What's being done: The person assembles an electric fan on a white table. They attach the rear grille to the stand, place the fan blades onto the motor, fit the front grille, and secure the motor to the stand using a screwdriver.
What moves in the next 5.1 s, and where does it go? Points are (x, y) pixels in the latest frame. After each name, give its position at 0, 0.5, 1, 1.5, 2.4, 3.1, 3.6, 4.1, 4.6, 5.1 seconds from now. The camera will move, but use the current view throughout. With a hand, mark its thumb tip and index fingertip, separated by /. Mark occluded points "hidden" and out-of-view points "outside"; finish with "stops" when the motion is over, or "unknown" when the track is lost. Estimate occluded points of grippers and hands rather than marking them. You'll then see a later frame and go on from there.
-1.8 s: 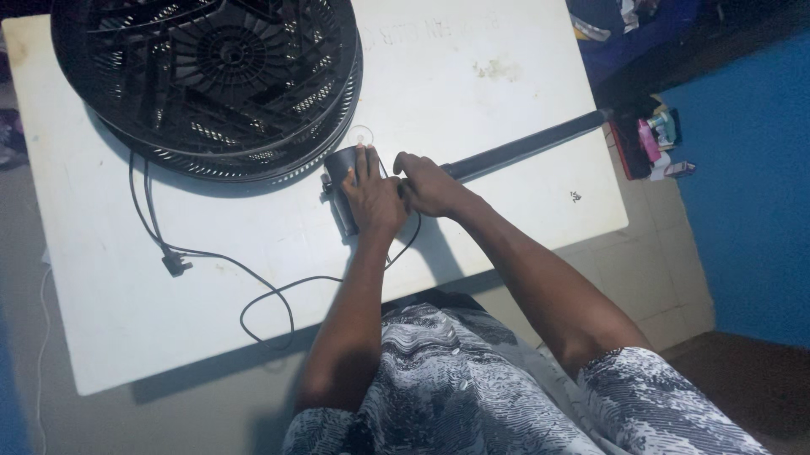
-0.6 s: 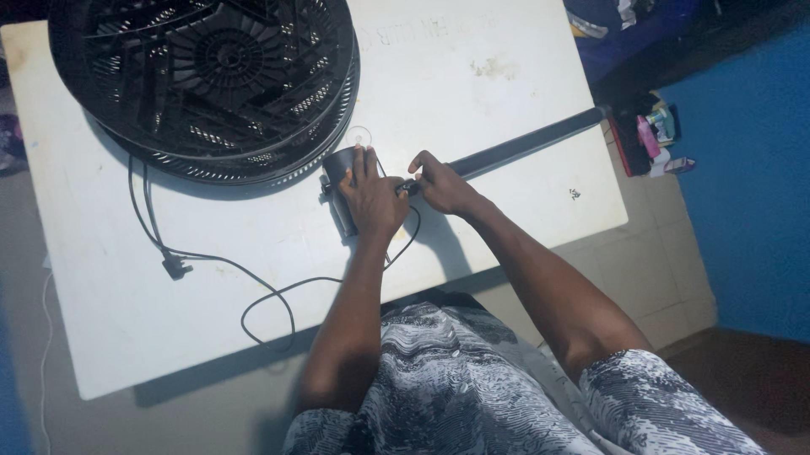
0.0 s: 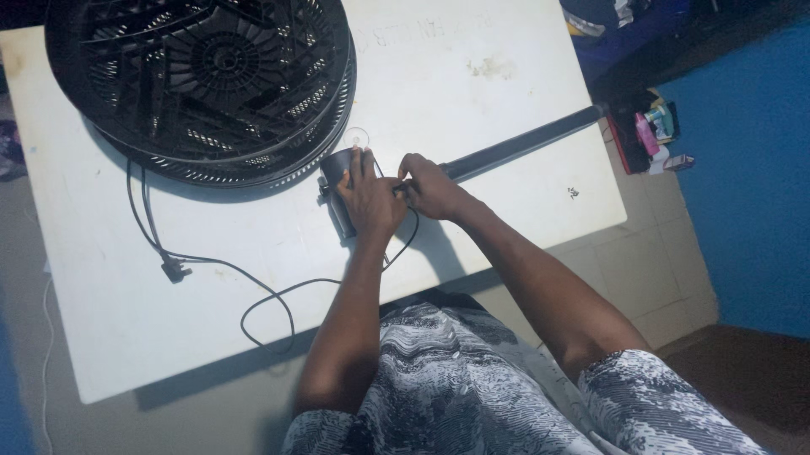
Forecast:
small yellow screwdriver: hidden hidden hidden (443, 179) hidden (467, 179) (491, 175) (551, 150) (570, 147) (582, 152)
small metal screw: hidden hidden hidden hidden hidden (437, 183) (467, 168) (518, 145) (536, 138) (546, 145)
left hand: (404, 197)/(403, 185) (403, 195)/(403, 186) (404, 196)/(403, 189) (402, 203)/(402, 190) (403, 203)/(400, 185) (435, 186)/(432, 170) (468, 174)/(466, 167) (517, 142)/(511, 141) (541, 136)/(530, 137) (547, 143)/(541, 149)
right hand: (406, 186)/(405, 175) (411, 179)/(411, 169) (416, 180)/(416, 176) (430, 179)/(435, 184) (410, 186)/(413, 183) (443, 174)/(443, 177) (472, 170)/(467, 174) (544, 136)/(518, 153) (541, 144)/(539, 139) (552, 150)/(554, 149)

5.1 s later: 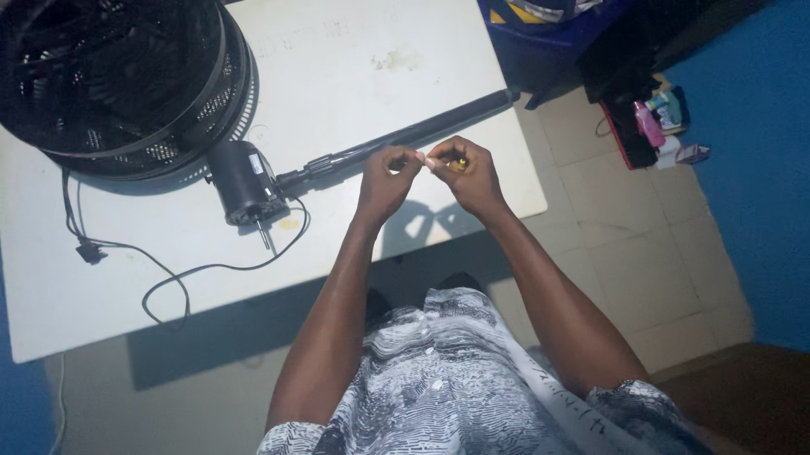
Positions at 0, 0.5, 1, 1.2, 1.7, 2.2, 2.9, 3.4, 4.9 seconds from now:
small yellow screwdriver: (461, 163) (485, 148) (493, 159) (493, 160) (492, 162) hidden hidden hidden (485, 157)
small metal screw: (423, 157) (453, 148) (473, 166) (477, 167) hidden hidden hidden hidden hidden
left hand: (421, 155)/(422, 160) (420, 165)/(414, 151) (432, 192)/(427, 175) (433, 199)/(430, 184) (438, 203)/(437, 191) (440, 205)/(441, 193) (442, 203)/(441, 192) (442, 203)/(441, 191) (409, 214)/(405, 199)
right hand: (427, 162)/(432, 161) (453, 150)/(456, 149) (479, 166)/(476, 165) (481, 167)/(480, 164) (481, 167)/(483, 164) (478, 169)/(479, 166) (483, 168)/(477, 164) (483, 169)/(474, 164) (480, 169)/(472, 153)

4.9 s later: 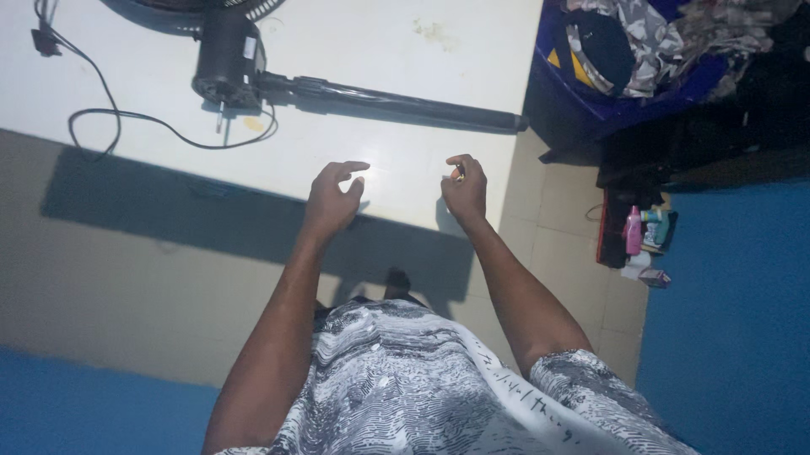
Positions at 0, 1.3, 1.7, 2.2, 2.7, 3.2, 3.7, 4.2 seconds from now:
small yellow screwdriver: (459, 173) (293, 106) (243, 76) (205, 45) (147, 42) (103, 120) (113, 128) (110, 131)
left hand: (362, 180)/(365, 167) (226, 100)/(224, 77) (220, 61)/(225, 56) (171, 22)/(182, 29) (111, 17)/(119, 17) (7, 72)/(15, 61) outside outside
right hand: (450, 181)/(450, 163) (275, 109)/(277, 82) (223, 73)/(226, 55) (208, 63)/(216, 53) (149, 57)/(168, 58) (104, 130)/(120, 131) (122, 139)/(134, 132) (128, 141)/(134, 131)

